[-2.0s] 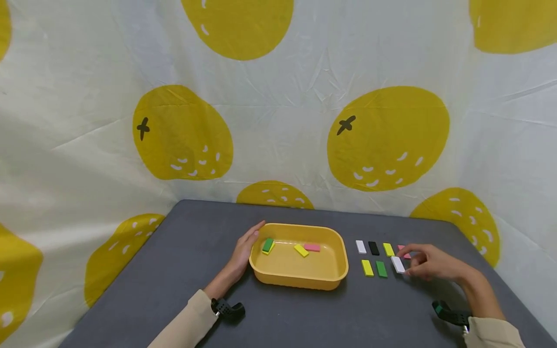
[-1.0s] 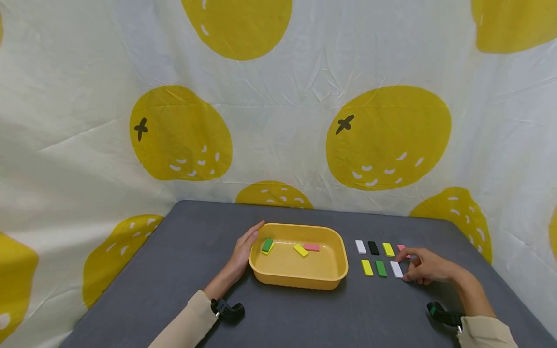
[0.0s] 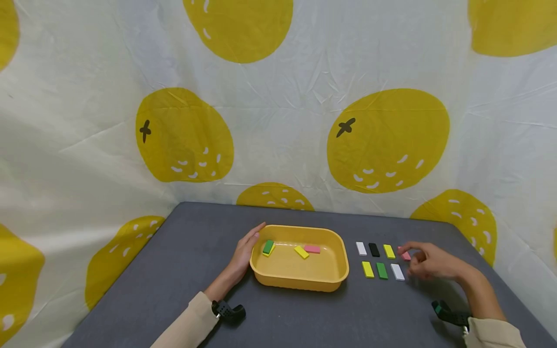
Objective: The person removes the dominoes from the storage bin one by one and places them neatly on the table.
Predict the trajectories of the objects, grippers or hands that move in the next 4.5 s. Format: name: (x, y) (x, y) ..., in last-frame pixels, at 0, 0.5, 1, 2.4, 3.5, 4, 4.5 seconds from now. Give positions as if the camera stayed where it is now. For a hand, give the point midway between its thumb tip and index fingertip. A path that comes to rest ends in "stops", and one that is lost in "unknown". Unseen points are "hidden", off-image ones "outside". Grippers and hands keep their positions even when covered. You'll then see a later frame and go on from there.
right hand: (410, 264) (392, 258) (377, 254) (301, 242) (274, 247) (274, 251) (273, 251)

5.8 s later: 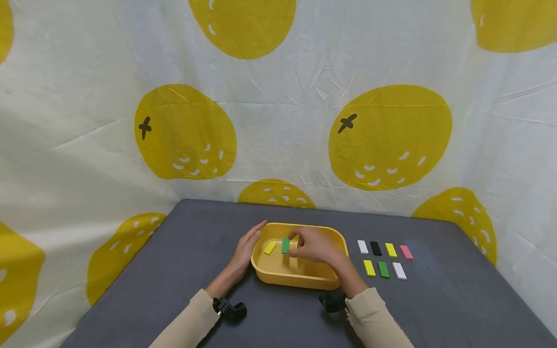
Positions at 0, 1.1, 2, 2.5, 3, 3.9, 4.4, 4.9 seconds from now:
green domino: (285, 246) (327, 241) (374, 242) (406, 250) (411, 259) (418, 272) stops
right hand: (293, 250) (336, 246) (384, 247) (417, 252) unknown

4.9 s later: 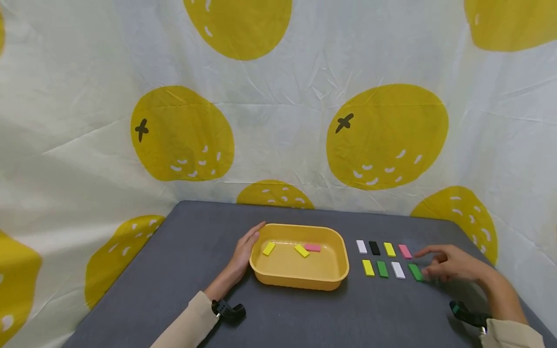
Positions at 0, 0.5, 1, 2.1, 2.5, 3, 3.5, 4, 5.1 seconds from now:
right hand: (425, 266) (416, 255) (398, 253) (324, 245) (302, 241) (286, 241) (277, 242) (274, 245) (275, 253)

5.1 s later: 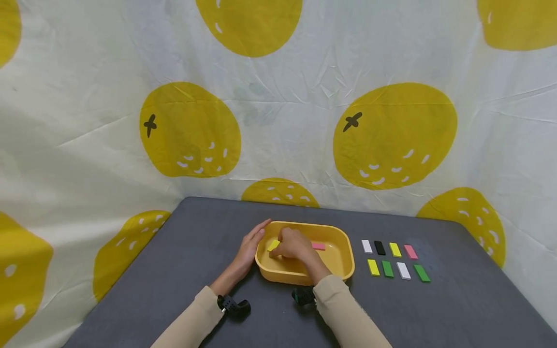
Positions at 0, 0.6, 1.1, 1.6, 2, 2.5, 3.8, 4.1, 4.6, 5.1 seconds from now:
yellow domino: (272, 245) (274, 246) (274, 245) (281, 244) (285, 243) (291, 242) (317, 243) (326, 241) (339, 246) (360, 252)
right hand: (280, 251) (280, 251) (280, 249) (286, 248) (290, 248) (296, 247) (322, 248) (331, 247) (344, 252) (364, 258)

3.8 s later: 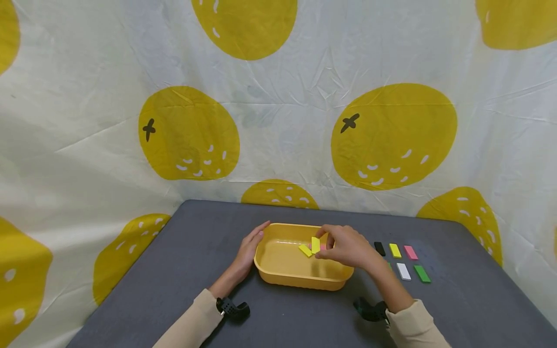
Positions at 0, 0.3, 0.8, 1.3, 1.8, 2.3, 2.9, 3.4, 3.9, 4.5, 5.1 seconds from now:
yellow domino: (315, 245) (324, 243) (337, 248) (358, 254) (373, 266) (378, 286) (379, 291) stops
right hand: (321, 249) (329, 249) (342, 254) (363, 260) (379, 272) (387, 289) (387, 296) (389, 297) (387, 291) (375, 277) (343, 254)

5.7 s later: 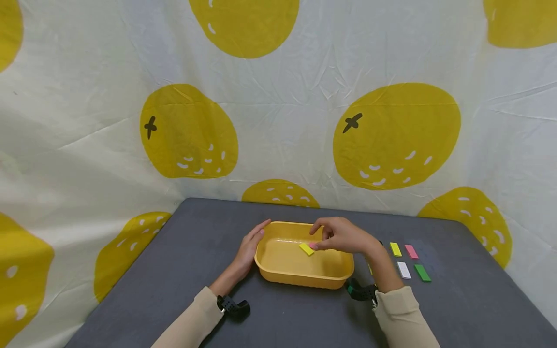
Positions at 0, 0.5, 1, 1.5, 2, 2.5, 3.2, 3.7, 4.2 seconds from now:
yellow domino: (306, 248) (306, 248) (306, 248) (305, 250) (304, 248) (304, 241) (309, 236) (313, 233) (323, 237)
right hand: (317, 244) (312, 246) (315, 248) (311, 254) (311, 252) (309, 245) (315, 240) (317, 239) (328, 242)

